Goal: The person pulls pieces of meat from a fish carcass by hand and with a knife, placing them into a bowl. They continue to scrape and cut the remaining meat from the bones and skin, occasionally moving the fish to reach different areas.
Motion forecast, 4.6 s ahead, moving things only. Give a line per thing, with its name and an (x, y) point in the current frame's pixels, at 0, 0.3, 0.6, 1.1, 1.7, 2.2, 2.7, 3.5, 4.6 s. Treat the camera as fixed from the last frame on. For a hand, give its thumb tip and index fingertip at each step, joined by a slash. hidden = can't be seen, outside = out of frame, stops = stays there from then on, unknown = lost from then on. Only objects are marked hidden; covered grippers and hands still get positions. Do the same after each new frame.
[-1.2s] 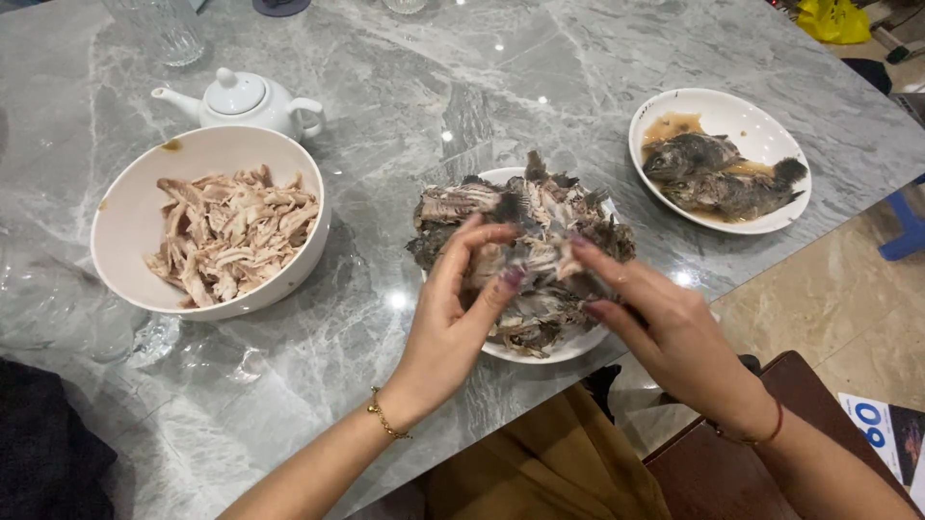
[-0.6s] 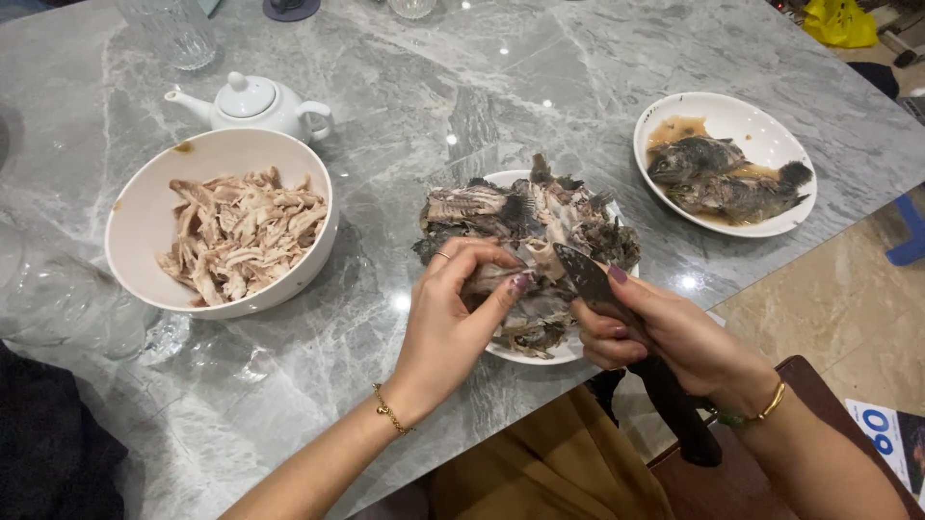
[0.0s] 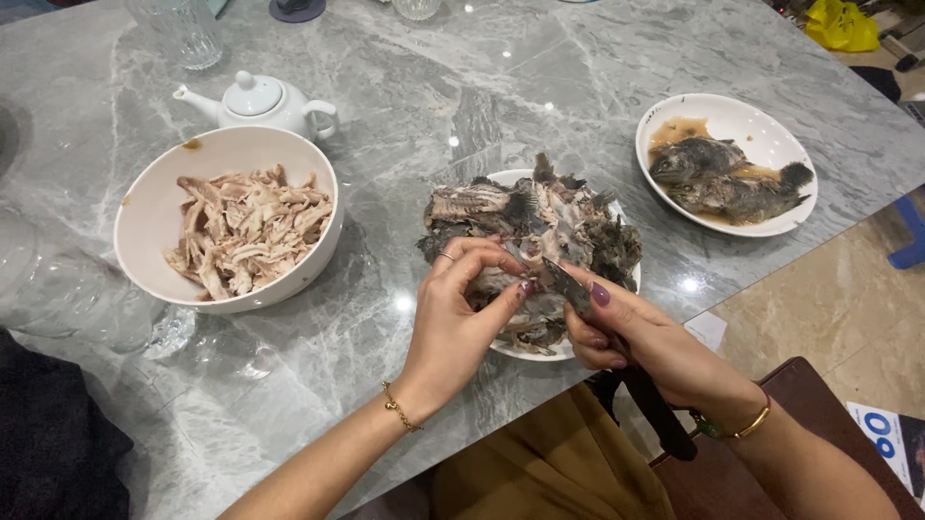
black-handled knife: (624, 361) (632, 357) (645, 374) (622, 385) (609, 382) (611, 393) (637, 395) (644, 472) (592, 447)
small pale piece of fish meat: (538, 267) (550, 261) (561, 266) (544, 274) (538, 289) (547, 395) (538, 449) (538, 449) hidden
left hand: (521, 291)/(517, 275) (532, 307)/(529, 292) (538, 314)/(528, 292) (529, 306)/(522, 293) (526, 307)/(524, 296) (526, 309)/(515, 301) (532, 323)/(522, 319) (525, 305)/(521, 291) (519, 302)/(517, 298)
right hand: (598, 290)/(552, 262) (607, 287)/(561, 258) (624, 292)/(564, 273) (603, 306)/(545, 281) (589, 342)/(549, 293) (589, 366)/(565, 309) (621, 379)/(591, 317) (629, 464)/(580, 429) (554, 446)/(556, 451)

